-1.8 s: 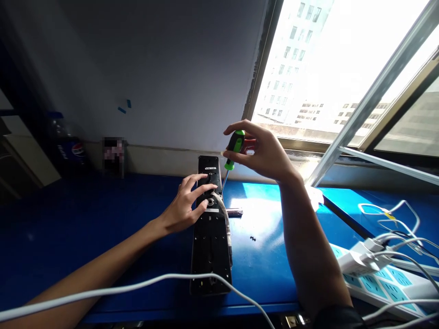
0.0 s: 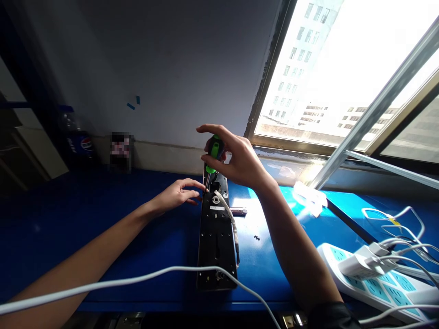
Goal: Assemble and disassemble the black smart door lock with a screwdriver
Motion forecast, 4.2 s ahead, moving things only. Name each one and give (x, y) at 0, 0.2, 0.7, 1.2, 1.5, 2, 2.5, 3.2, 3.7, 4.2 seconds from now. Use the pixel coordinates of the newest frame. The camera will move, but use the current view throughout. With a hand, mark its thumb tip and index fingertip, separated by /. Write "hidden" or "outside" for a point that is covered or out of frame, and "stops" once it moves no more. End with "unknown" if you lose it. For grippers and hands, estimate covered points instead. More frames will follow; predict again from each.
left hand: (206, 193)/(208, 190) (207, 194)/(208, 190) (210, 201)/(208, 187) stops
right hand: (206, 158)/(197, 133) (211, 158)/(194, 134) (208, 161)/(190, 139) (212, 159)/(205, 149) (218, 162)/(203, 151) (200, 153)/(199, 134) (213, 160)/(203, 147) (216, 161)/(204, 145) (213, 161)/(205, 145) (218, 162)/(204, 142)

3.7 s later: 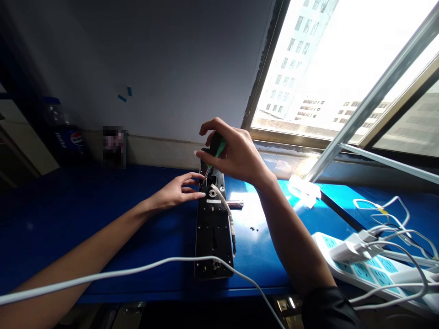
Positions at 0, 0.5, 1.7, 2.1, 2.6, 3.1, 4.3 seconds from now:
green and black screwdriver: (213, 156) (213, 156) (214, 156) (214, 155) (215, 152) (222, 150) (219, 149)
left hand: (207, 195)/(206, 180) (207, 195)/(206, 180) (207, 196)/(207, 180) (207, 196)/(207, 180) (208, 195)/(208, 183) (210, 191)/(210, 190) (206, 188)/(203, 185)
right hand: (208, 153)/(200, 137) (213, 155)/(198, 133) (210, 153)/(201, 137) (210, 153)/(200, 134) (216, 150)/(203, 130) (224, 147)/(212, 124) (220, 149)/(209, 129)

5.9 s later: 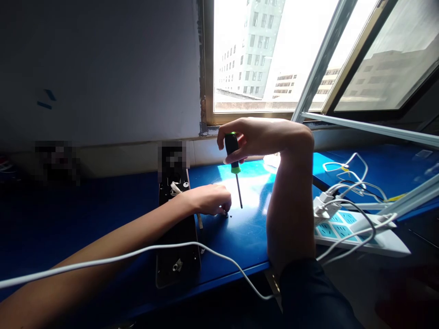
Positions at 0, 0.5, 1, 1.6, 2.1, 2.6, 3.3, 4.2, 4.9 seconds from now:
green and black screwdriver: (235, 164) (234, 163) (223, 160) (177, 147) (172, 150) (175, 149) (176, 149) (179, 150) (180, 150)
left hand: (221, 212)/(227, 215) (223, 210)/(228, 216) (210, 193)/(213, 194) (176, 193)/(187, 180) stops
right hand: (227, 165)/(221, 152) (225, 164)/(222, 152) (214, 159)/(210, 147) (171, 144)/(164, 131) (159, 143)/(159, 139) (170, 147)/(156, 130) (167, 143)/(159, 130) (172, 146)/(159, 132) (175, 145)/(159, 132)

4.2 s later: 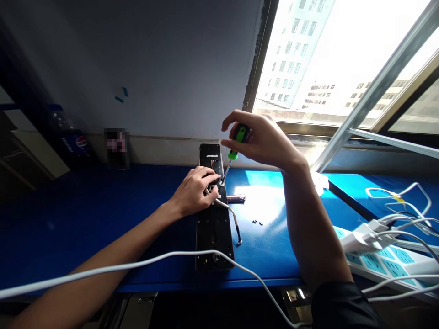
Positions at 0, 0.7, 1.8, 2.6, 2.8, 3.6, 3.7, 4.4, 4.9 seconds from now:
left hand: (216, 187)/(222, 177) (216, 187)/(222, 177) (217, 187)/(222, 178) (217, 187)/(225, 184) (217, 187)/(225, 182) (218, 187)/(224, 185) stops
right hand: (230, 145)/(221, 132) (232, 146)/(221, 132) (230, 143)/(223, 129) (235, 144)/(223, 129) (236, 143)/(225, 127) (235, 144)/(225, 132) (236, 144)/(225, 132) (227, 143)/(231, 138) (233, 146)/(222, 130)

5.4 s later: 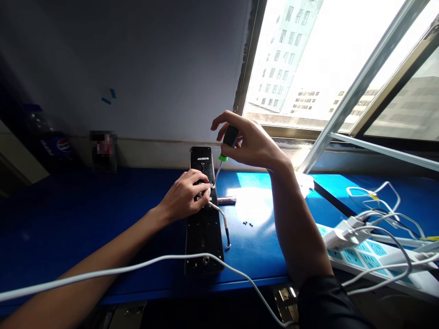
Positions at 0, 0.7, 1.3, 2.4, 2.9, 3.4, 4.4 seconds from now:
green and black screwdriver: (226, 153) (224, 149) (233, 146) (268, 172) (265, 172) (264, 172) (222, 136)
small black screw: (213, 186) (214, 186) (221, 184) (253, 225) (251, 222) hidden hidden
left hand: (209, 191)/(215, 190) (209, 191)/(216, 188) (221, 189)/(222, 186) (245, 218)/(259, 231) (243, 219)/(257, 232) (239, 217)/(256, 228) (206, 182)/(211, 167)
right hand: (221, 148)/(212, 135) (225, 147)/(214, 131) (235, 142)/(226, 127) (265, 168)/(258, 160) (261, 169)/(256, 160) (260, 170)/(254, 159) (221, 132)/(216, 108)

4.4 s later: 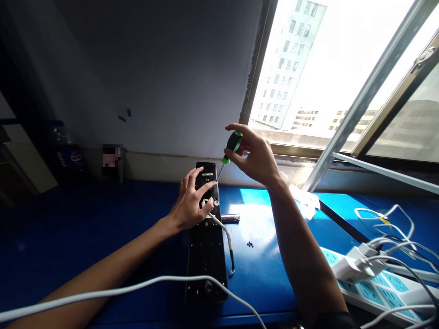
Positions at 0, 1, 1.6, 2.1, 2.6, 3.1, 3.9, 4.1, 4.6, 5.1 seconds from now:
green and black screwdriver: (228, 155) (220, 157) (225, 159) (225, 158) (224, 160) (225, 159) (226, 159) stops
right hand: (228, 152)/(224, 130) (213, 154)/(213, 133) (215, 153)/(223, 142) (222, 155)/(221, 135) (220, 157)/(219, 141) (225, 160)/(218, 137) (221, 158)/(219, 139) (227, 160)/(220, 135) (222, 156)/(221, 136) (228, 158)/(220, 134)

